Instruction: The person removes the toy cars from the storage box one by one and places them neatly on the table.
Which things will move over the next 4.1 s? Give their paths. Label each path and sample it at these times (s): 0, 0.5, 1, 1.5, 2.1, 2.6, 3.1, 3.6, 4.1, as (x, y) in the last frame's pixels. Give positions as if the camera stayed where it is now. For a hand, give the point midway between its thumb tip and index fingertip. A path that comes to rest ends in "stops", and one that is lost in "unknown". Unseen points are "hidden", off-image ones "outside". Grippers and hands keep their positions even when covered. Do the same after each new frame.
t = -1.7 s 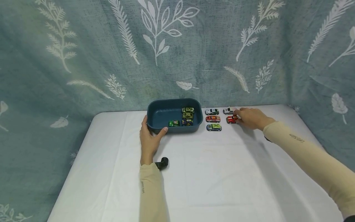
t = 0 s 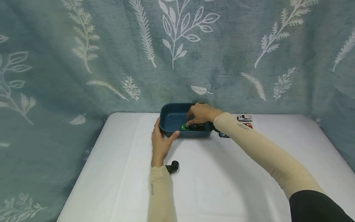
bright green toy car: (186, 128) (186, 128) (185, 127) (186, 127) (207, 119) (236, 120) (249, 132) (252, 137) (251, 137)
right hand: (190, 122) (194, 128) (192, 128) (191, 127) (212, 120) (239, 122) (253, 133) (256, 137) (254, 137)

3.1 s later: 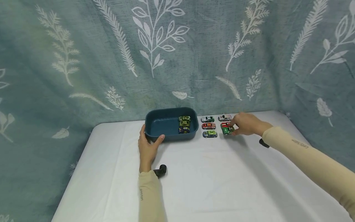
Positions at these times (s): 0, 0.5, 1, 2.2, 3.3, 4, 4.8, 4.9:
green camouflage toy car: (184, 118) (184, 118) (184, 118) (184, 118) (184, 118) (183, 116) (214, 103) (220, 101)
right hand: (232, 131) (235, 134) (234, 134) (192, 116) (190, 118) (191, 113) (221, 103) (228, 102)

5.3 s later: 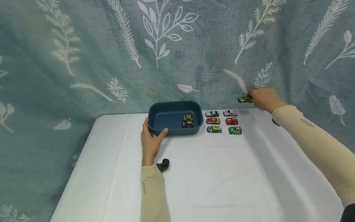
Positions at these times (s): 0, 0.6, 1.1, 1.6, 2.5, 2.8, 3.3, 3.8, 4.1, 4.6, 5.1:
green camouflage toy car: (246, 99) (248, 110) stops
olive green toy car: (188, 118) (188, 118) (188, 118) (188, 118) (188, 118) (188, 118) (188, 117) (189, 118) (189, 118) (189, 117) (189, 105)
right hand: (252, 99) (255, 109) (255, 111) (253, 110) (197, 112) (193, 116) (193, 117) (193, 118) (194, 118) (194, 117) (197, 106)

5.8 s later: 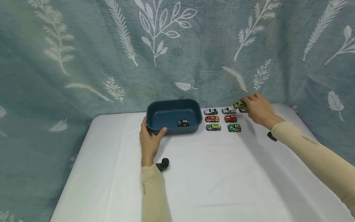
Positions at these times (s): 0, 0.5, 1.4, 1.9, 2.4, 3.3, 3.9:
olive green toy car: (240, 105) (250, 116) (248, 118) stops
right hand: (247, 106) (256, 114) (253, 116) (247, 113) (203, 111) (189, 122) (190, 122)

